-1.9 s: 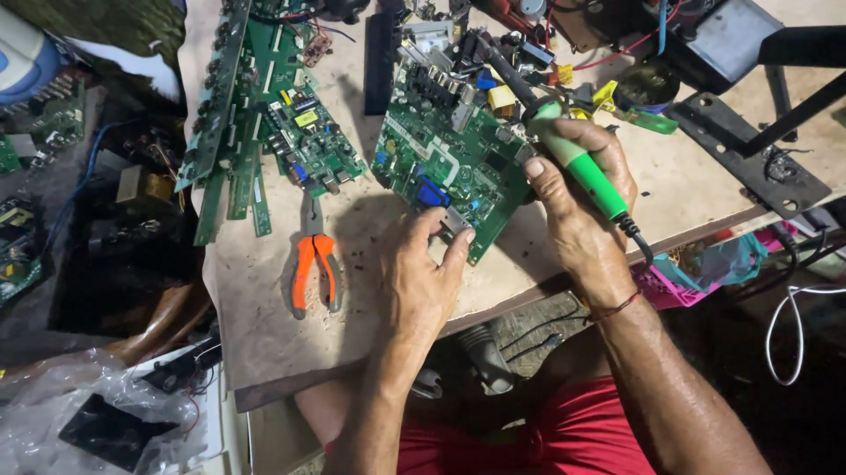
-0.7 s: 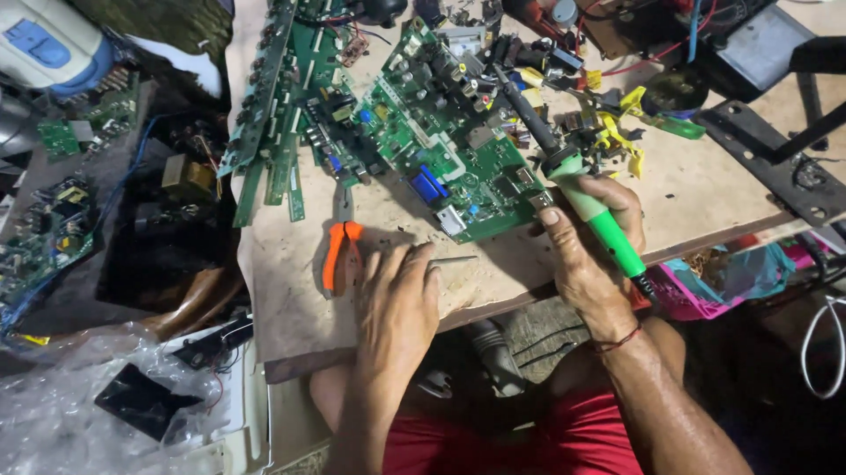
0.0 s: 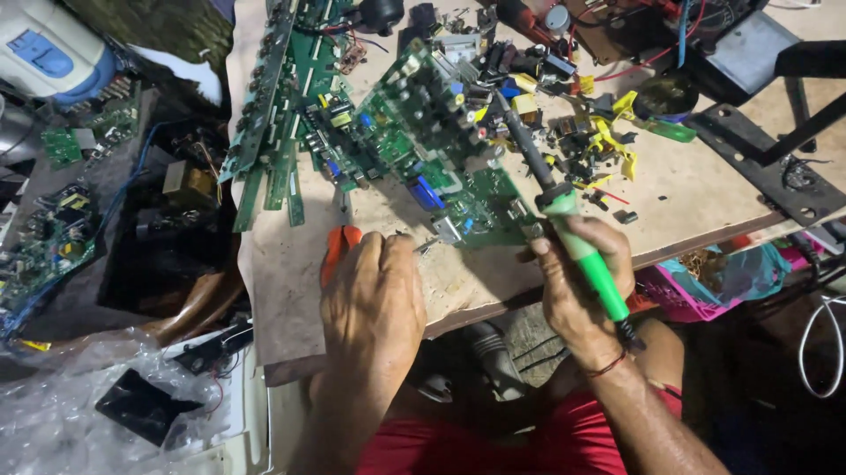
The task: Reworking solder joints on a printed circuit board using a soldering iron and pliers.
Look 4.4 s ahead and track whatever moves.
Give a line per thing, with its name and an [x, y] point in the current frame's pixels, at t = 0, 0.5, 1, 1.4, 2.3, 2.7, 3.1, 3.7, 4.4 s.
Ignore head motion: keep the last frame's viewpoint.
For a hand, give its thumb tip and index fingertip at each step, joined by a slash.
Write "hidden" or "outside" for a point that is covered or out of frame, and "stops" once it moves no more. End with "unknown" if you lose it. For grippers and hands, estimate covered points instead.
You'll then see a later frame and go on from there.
green soldering iron: [566, 222] [540, 254] [519, 265] [461, 326] [532, 361] [505, 359] [503, 364] [493, 371] [505, 366]
large green circuit board with ports: [443, 156] [412, 203] [402, 224] [353, 269] [348, 260] stops
left hand: [390, 263]/[404, 260] [427, 240]/[425, 233] [431, 255]/[425, 245] [387, 322]/[372, 356] [380, 339]/[370, 341] [378, 320]/[382, 303] [377, 325]/[384, 305] [373, 340]/[379, 317] [377, 333]/[381, 329]
right hand: [538, 245]/[573, 224] [513, 271]/[545, 261] [499, 295]/[521, 275] [455, 345]/[455, 338] [543, 387]/[539, 363] [514, 386]/[514, 362] [511, 391]/[509, 369] [497, 398]/[494, 373] [507, 395]/[508, 372]

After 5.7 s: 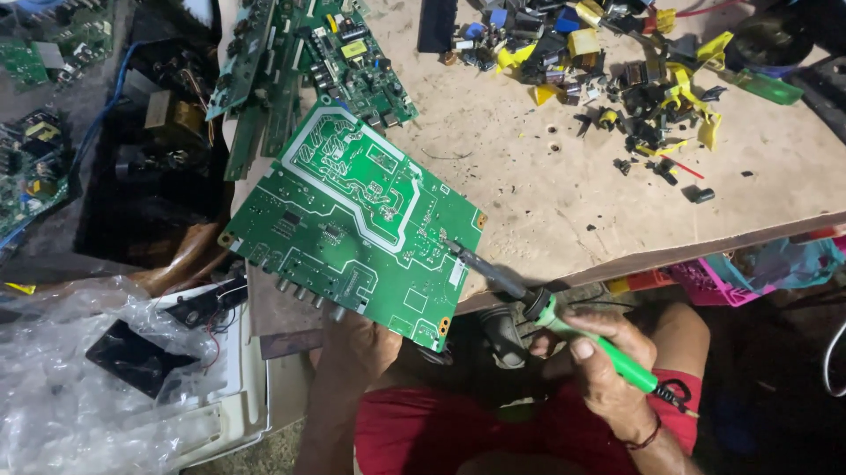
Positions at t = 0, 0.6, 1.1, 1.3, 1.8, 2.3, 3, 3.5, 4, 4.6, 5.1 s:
green soldering iron: [558, 322] [559, 334] [534, 349] [522, 352] [514, 358] [522, 353] [546, 345] [536, 342] [552, 334] stops
left hand: [370, 316]/[391, 309] [380, 306]/[398, 298] [382, 294]/[402, 291] [375, 299]/[396, 295] [388, 299]/[396, 282] [381, 304]/[397, 277] [376, 307]/[390, 312] [383, 298]/[400, 294] [389, 293]/[401, 285] [390, 302]/[400, 309] [379, 301]/[393, 316]
right hand: [578, 343]/[567, 320] [577, 357]/[568, 333] [537, 369]/[538, 355] [518, 372]/[516, 363] [508, 391]/[503, 368] [520, 379]/[514, 365] [544, 369]/[544, 350] [537, 371]/[533, 344] [561, 355]/[554, 338] [560, 360]/[555, 340] [552, 360]/[550, 339]

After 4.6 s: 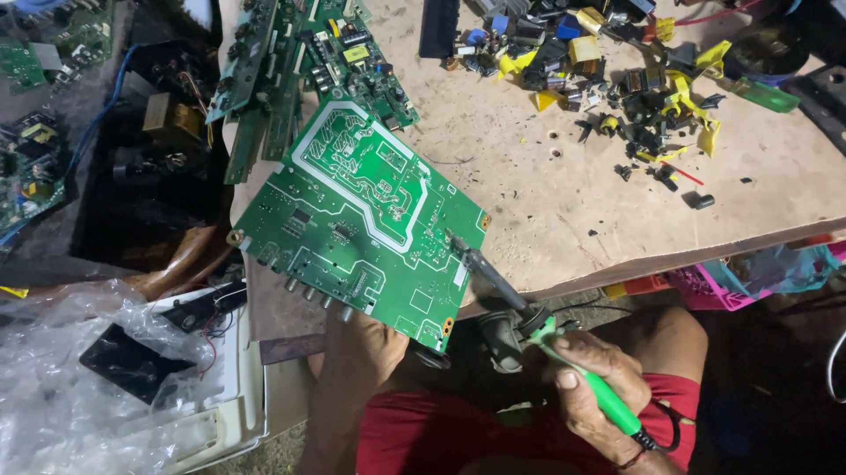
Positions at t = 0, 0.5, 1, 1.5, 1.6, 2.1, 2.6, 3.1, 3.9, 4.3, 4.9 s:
green soldering iron: [555, 346] [554, 343] [546, 346] [545, 347] [545, 347] [541, 347] [544, 352] [540, 350] [538, 346] [485, 326] [518, 189]
large green circuit board with ports: [362, 222] [363, 225] [361, 223] [360, 224] [360, 223] [361, 222] [362, 222] [361, 221] [362, 220] [366, 219] [376, 178]
left hand: [391, 307]/[402, 314] [381, 305]/[395, 321] [383, 300]/[402, 313] [388, 303]/[403, 311] [389, 304]/[403, 311] [394, 297]/[408, 302] [389, 297]/[406, 310] [383, 305]/[395, 326] [380, 320]/[383, 347] [394, 308]/[384, 329] [398, 245]/[403, 223]
right hand: [564, 366]/[558, 345] [556, 366]/[554, 345] [550, 375]/[547, 351] [548, 379]/[545, 350] [549, 379]/[545, 351] [545, 380]/[541, 349] [543, 381]/[541, 353] [539, 377]/[537, 355] [535, 375]/[534, 352] [455, 379]/[481, 342] [498, 237]/[495, 183]

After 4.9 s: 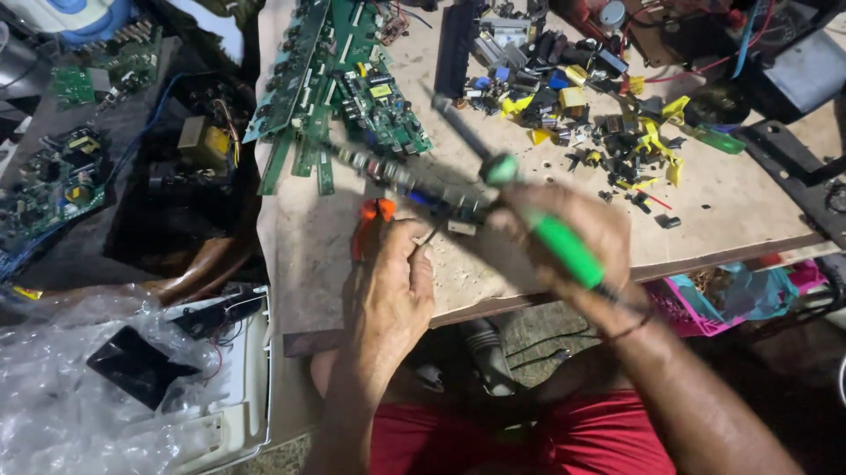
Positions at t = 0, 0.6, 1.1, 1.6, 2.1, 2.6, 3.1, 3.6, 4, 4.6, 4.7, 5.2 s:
green soldering iron: [522, 201] [544, 151] [546, 149] [543, 156] [543, 162] [546, 154] [545, 161] [521, 199] [505, 234] [612, 310] [600, 302] [603, 260]
large green circuit board with ports: [407, 187] [431, 164] [436, 156] [430, 158] [431, 157] [434, 155] [433, 153] [411, 179] [389, 196] [404, 206] [397, 204] [406, 202]
left hand: [418, 246]/[423, 229] [441, 199]/[439, 201] [453, 182]/[447, 227] [454, 220]/[460, 218] [470, 199]/[468, 206] [476, 191]/[472, 174] [482, 198]/[481, 188] [457, 231]/[459, 223] [432, 249]/[440, 238] [426, 251]/[434, 240] [432, 248]/[438, 235] [442, 238]/[449, 231]
right hand: [505, 240]/[504, 195] [519, 160]/[533, 124] [513, 168]/[529, 135] [513, 175]/[527, 140] [509, 180]/[528, 145] [515, 173]/[536, 140] [513, 175]/[534, 143] [483, 213]/[506, 173] [484, 264]/[501, 224] [623, 320]/[603, 302] [611, 309]/[594, 294] [598, 248]/[578, 246]

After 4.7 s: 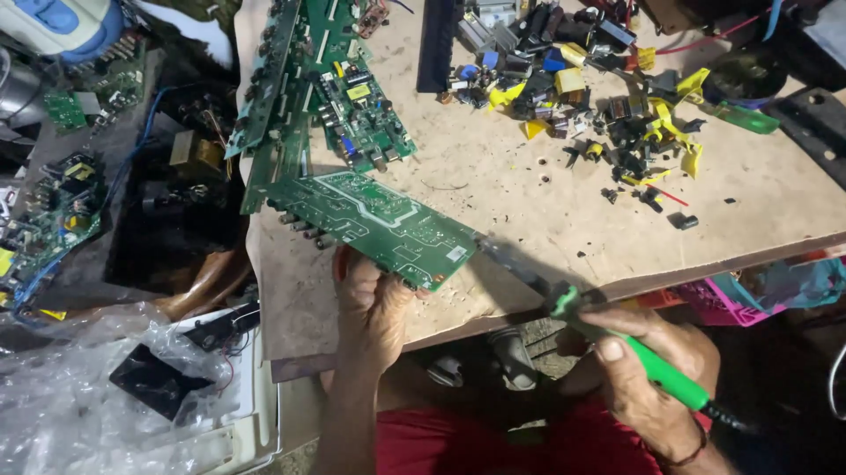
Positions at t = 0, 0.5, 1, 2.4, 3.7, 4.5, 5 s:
green soldering iron: [598, 325] [597, 281] [595, 288] [592, 279] [589, 282] [605, 274] [478, 220]
large green circuit board with ports: [373, 224] [377, 225] [378, 227] [378, 222] [377, 221] [376, 214] [362, 196]
left hand: [412, 269]/[419, 253] [417, 263]/[427, 253] [414, 269]/[424, 250] [416, 272]/[421, 256] [424, 269]/[420, 246] [422, 265]/[397, 254] [409, 240]/[402, 220]
right hand: [609, 335]/[593, 314] [591, 269]/[571, 263] [590, 272]/[569, 273] [588, 270]/[568, 269] [587, 277]/[567, 277] [605, 267]/[586, 262] [446, 259]/[467, 213]

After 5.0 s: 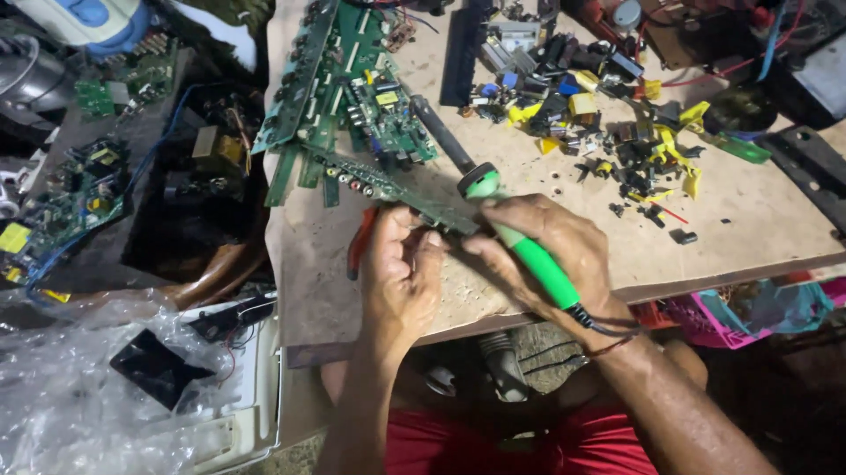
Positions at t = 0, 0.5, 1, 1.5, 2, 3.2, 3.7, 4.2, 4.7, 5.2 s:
green soldering iron: [502, 218] [525, 182] [525, 182] [524, 184] [524, 186] [626, 283] [502, 228] [521, 171] [525, 174] [517, 186]
large green circuit board with ports: [394, 191] [417, 186] [419, 182] [419, 181] [416, 178] [402, 224] [400, 194] [417, 177] [423, 176] [410, 179]
left hand: [432, 236]/[426, 218] [417, 218]/[403, 213] [452, 219]/[444, 216] [445, 219]/[447, 211] [455, 219]/[457, 212] [440, 269]/[432, 239] [453, 242]/[447, 228] [481, 237]/[444, 205] [468, 232]/[445, 206] [474, 250]/[437, 212]
right hand: [470, 252]/[494, 210] [490, 198]/[508, 155] [490, 196]/[511, 155] [492, 198]/[513, 155] [490, 201]/[512, 162] [618, 281]/[602, 269] [482, 249]/[483, 226] [487, 179]/[496, 145] [492, 178]/[500, 144] [482, 194]/[492, 160]

